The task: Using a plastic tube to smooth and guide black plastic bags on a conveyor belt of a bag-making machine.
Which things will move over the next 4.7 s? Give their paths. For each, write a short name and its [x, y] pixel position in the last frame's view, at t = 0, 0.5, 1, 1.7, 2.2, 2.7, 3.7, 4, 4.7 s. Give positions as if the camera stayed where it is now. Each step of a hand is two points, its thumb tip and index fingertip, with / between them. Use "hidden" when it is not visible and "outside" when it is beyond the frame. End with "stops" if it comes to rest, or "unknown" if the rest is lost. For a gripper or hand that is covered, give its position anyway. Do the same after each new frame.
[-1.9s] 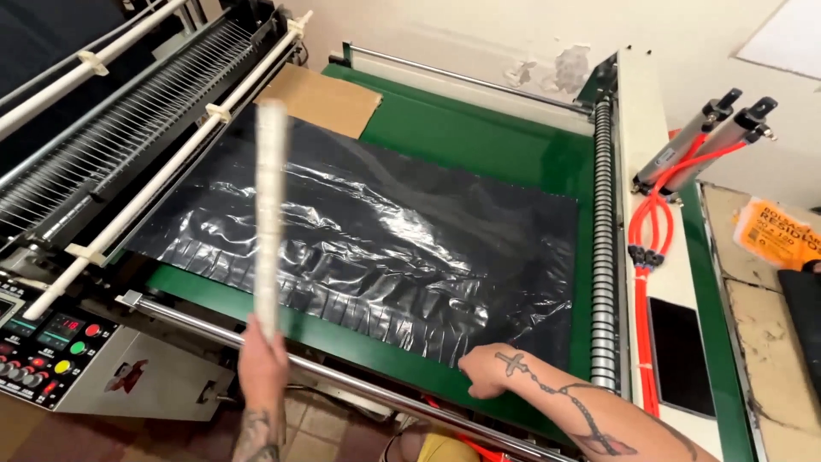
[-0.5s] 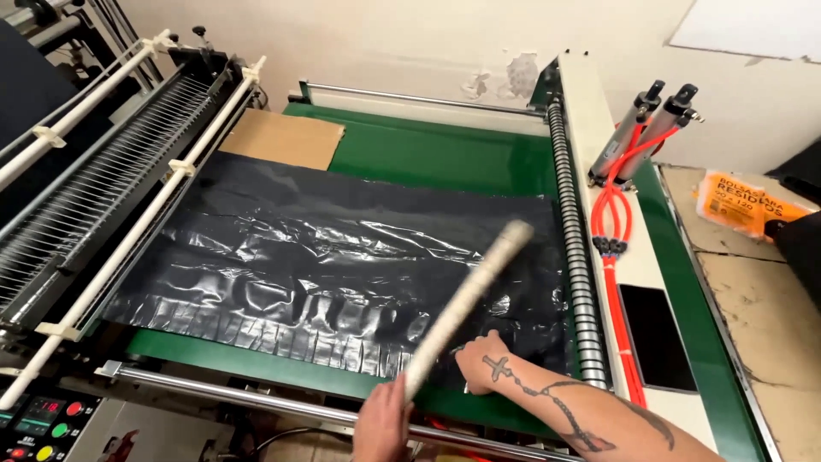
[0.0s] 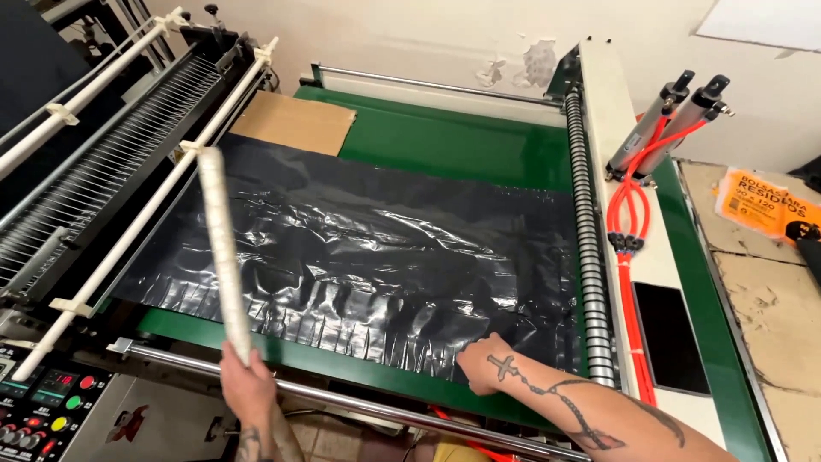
white plastic tube: [227, 276] [263, 287] [482, 362] [225, 282] [249, 284] [496, 341] [215, 306] [324, 295] [435, 334]
left hand: [257, 352]/[230, 343] [277, 354]/[250, 340] [441, 409]/[443, 378] [253, 354]/[224, 345] [268, 356]/[243, 342] [452, 412]/[447, 378] [242, 351]/[214, 345] [325, 374]/[313, 365] [393, 401]/[389, 370]
right hand: [477, 374]/[473, 372] [459, 372]/[456, 358] [483, 371]/[488, 372] [465, 373]/[474, 361] [454, 388]/[452, 364] [468, 400]/[473, 397] [459, 400]/[456, 379] [445, 393]/[438, 371] [457, 366]/[460, 343]

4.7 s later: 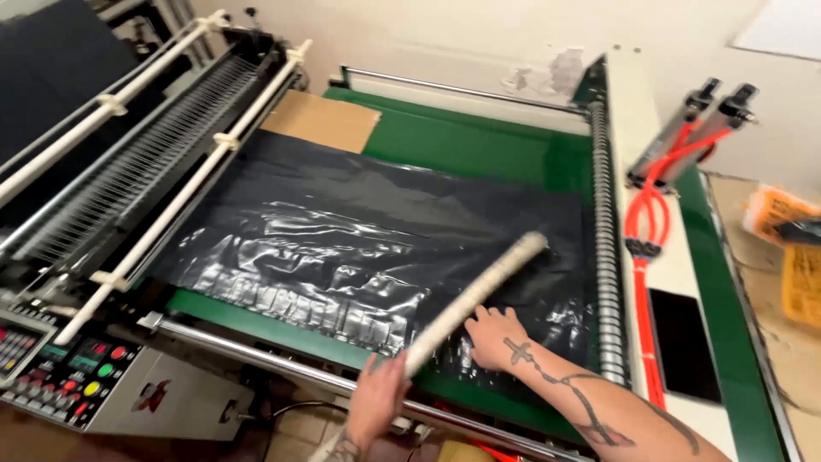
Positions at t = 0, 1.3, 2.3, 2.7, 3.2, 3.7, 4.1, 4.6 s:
white plastic tube: [449, 321] [468, 332] [217, 266] [349, 282] [498, 317] [257, 272] [254, 278] [471, 379]
left hand: [405, 380]/[403, 352] [434, 390]/[425, 351] [257, 328]/[227, 321] [350, 356]/[332, 335] [446, 389]/[444, 360] [277, 333]/[249, 318] [279, 329]/[253, 313] [461, 407]/[461, 372]
right hand: [469, 351]/[473, 331] [466, 384]/[464, 364] [463, 377]/[456, 351] [447, 370]/[443, 345] [467, 373]/[466, 359] [468, 384]/[463, 362] [468, 385]/[463, 363] [474, 370]/[474, 356]

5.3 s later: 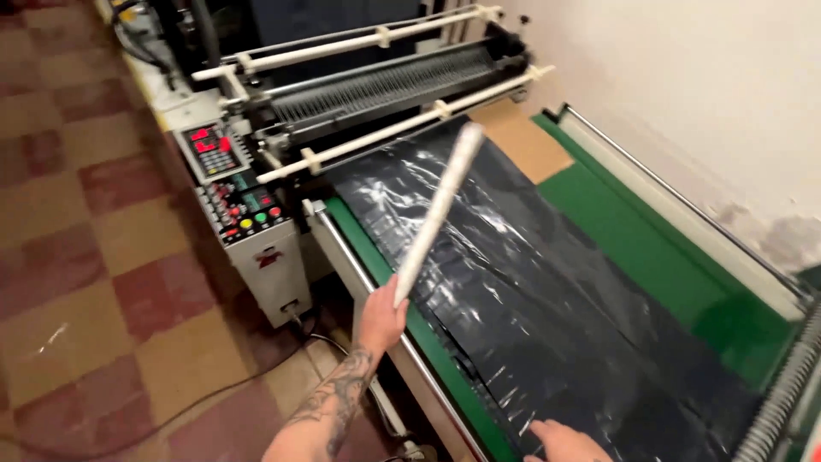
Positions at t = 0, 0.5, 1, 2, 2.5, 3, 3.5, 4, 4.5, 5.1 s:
white plastic tube: [427, 237] [438, 236] [441, 235] [440, 236] [439, 229] [474, 296] [575, 424] [438, 249] [450, 269] [412, 236]
left hand: [406, 301]/[396, 275] [404, 301]/[397, 277] [405, 301]/[398, 277] [404, 301]/[398, 276] [403, 298]/[395, 273] [436, 343]/[436, 317] [487, 430]/[500, 407] [411, 304]/[404, 279] [412, 307]/[410, 284] [404, 298]/[387, 274]
right hand: [524, 458]/[528, 430] [513, 460]/[525, 435] [516, 460]/[527, 434] outside/[526, 435] [513, 461]/[525, 433] [536, 459]/[541, 453] outside outside/[550, 452] outside/[546, 452] [539, 457]/[544, 442]

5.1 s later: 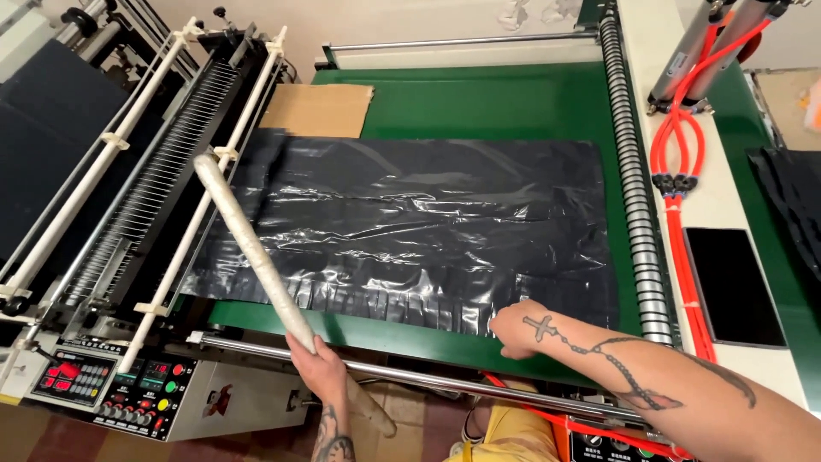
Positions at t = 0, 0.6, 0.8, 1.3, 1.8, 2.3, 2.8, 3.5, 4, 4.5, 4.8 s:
white plastic tube: [276, 289] [480, 344] [544, 300] [318, 269] [261, 288] [474, 326] [426, 277] [262, 289] [473, 326] [429, 276] [260, 283]
left hand: [316, 339]/[288, 335] [478, 369]/[468, 339] [503, 376]/[497, 343] [332, 343]/[311, 327] [293, 329]/[266, 325] [469, 367]/[457, 338] [400, 354]/[393, 329] [293, 330]/[267, 324] [466, 368]/[457, 339] [407, 353]/[394, 328] [295, 335]/[271, 330]
right hand: [503, 351]/[502, 333] [486, 354]/[483, 331] [506, 339]/[506, 333] [498, 347]/[498, 329] [496, 351]/[497, 333] [495, 357]/[496, 336] [493, 358]/[494, 337] [494, 356]/[494, 337] [490, 340]/[489, 320] [504, 345]/[507, 327] [501, 350]/[501, 329]

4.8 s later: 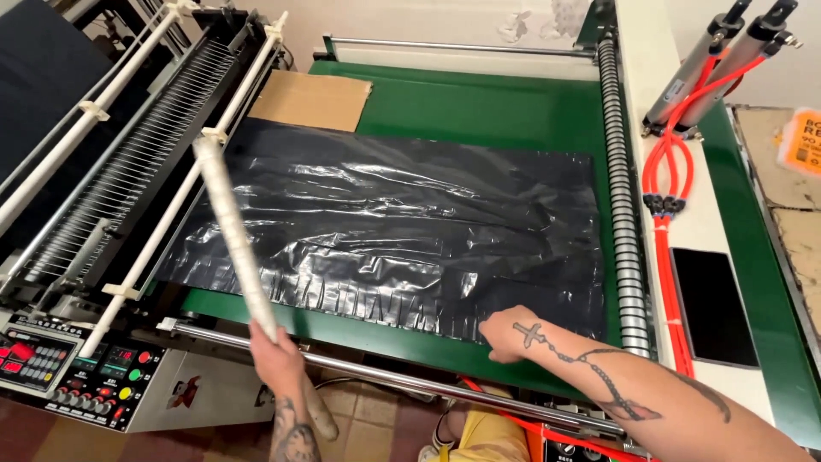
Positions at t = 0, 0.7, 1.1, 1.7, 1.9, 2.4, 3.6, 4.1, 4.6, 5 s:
white plastic tube: [248, 272] [387, 277] [494, 308] [259, 267] [235, 276] [407, 336] [293, 256] [435, 302] [454, 283] [259, 266]
left hand: [281, 328]/[255, 322] [386, 350]/[369, 331] [447, 374]/[444, 343] [286, 331]/[262, 320] [270, 326]/[243, 320] [407, 362]/[398, 339] [322, 338]/[298, 326] [423, 365]/[416, 345] [419, 360]/[416, 333] [297, 337]/[262, 328]
right hand: [491, 356]/[491, 336] [468, 358]/[457, 334] [496, 353]/[499, 337] [487, 363]/[485, 340] [487, 361]/[484, 339] [485, 360]/[485, 341] [498, 354]/[489, 351] stops

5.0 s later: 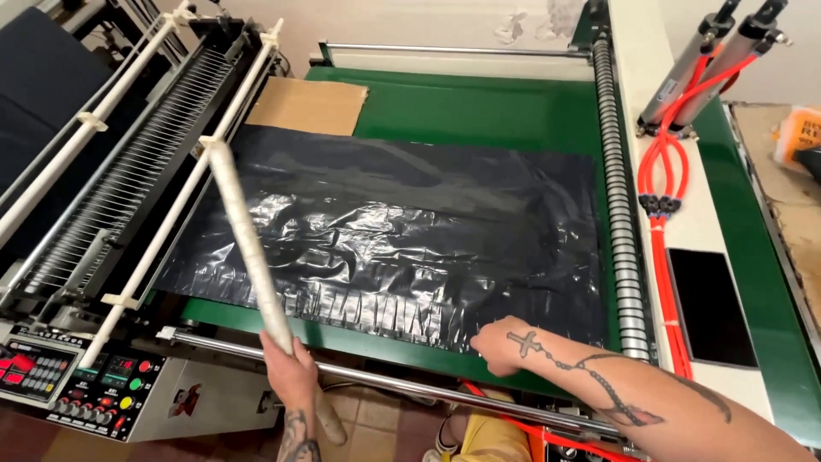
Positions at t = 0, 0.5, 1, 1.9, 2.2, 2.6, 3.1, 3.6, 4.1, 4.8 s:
white plastic tube: [259, 272] [272, 280] [497, 318] [235, 279] [268, 277] [490, 318] [436, 286] [216, 288] [398, 286] [312, 265]
left hand: [298, 342]/[263, 334] [301, 340]/[273, 327] [462, 379]/[453, 347] [278, 335]/[248, 331] [298, 335]/[274, 328] [470, 385]/[460, 350] [402, 365]/[391, 336] [269, 341]/[240, 340] [394, 361]/[374, 338] [327, 347]/[304, 332]
right hand: [496, 356]/[486, 355] [488, 356]/[479, 349] [502, 365]/[502, 347] [486, 360]/[484, 345] [484, 361]/[482, 343] [497, 355]/[487, 348] [497, 350]/[485, 345] [492, 356]/[482, 347] [494, 351]/[481, 343] [490, 357]/[482, 351]

